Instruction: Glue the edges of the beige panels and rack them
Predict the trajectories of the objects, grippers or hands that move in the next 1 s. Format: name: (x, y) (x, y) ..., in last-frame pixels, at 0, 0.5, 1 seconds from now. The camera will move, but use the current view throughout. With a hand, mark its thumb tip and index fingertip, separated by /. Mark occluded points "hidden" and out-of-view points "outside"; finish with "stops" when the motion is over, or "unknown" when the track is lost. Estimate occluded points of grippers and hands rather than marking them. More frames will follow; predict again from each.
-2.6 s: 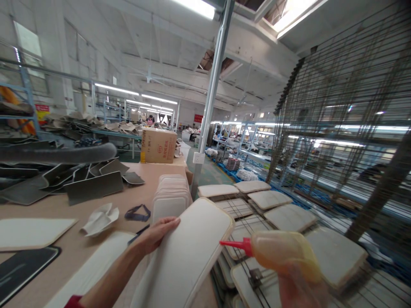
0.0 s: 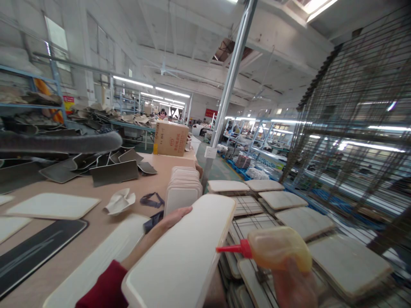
glue bottle with red nozzle: (276, 248) (279, 255) (283, 260)
right hand: (286, 253)/(285, 250) (289, 259)/(287, 250) (292, 268)/(290, 247)

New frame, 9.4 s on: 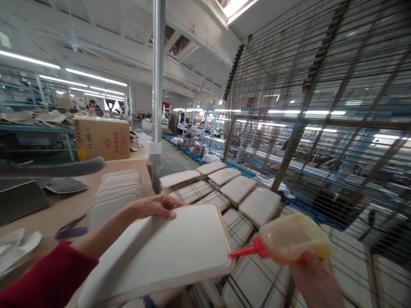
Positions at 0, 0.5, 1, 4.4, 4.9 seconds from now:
beige rounded panel stack: (166, 252) (167, 252) (170, 254) (176, 250) (171, 258)
glue bottle with red nozzle: (292, 240) (299, 256) (292, 256) hidden (268, 241)
left hand: (176, 220)/(190, 214) (173, 222)/(187, 215) (174, 226)/(186, 217) (176, 209)/(180, 204) (177, 214)/(183, 207)
right hand: (297, 248)/(296, 231) (306, 259)/(311, 246) (293, 261)/(302, 256) unknown

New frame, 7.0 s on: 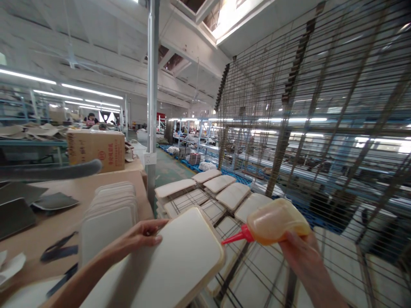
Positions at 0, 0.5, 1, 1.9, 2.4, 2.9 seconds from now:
beige rounded panel stack: (166, 265) (163, 272) (161, 280) (196, 271) (199, 274) (192, 259)
glue bottle with red nozzle: (275, 222) (275, 225) (274, 228) (260, 240) (265, 273) (240, 294)

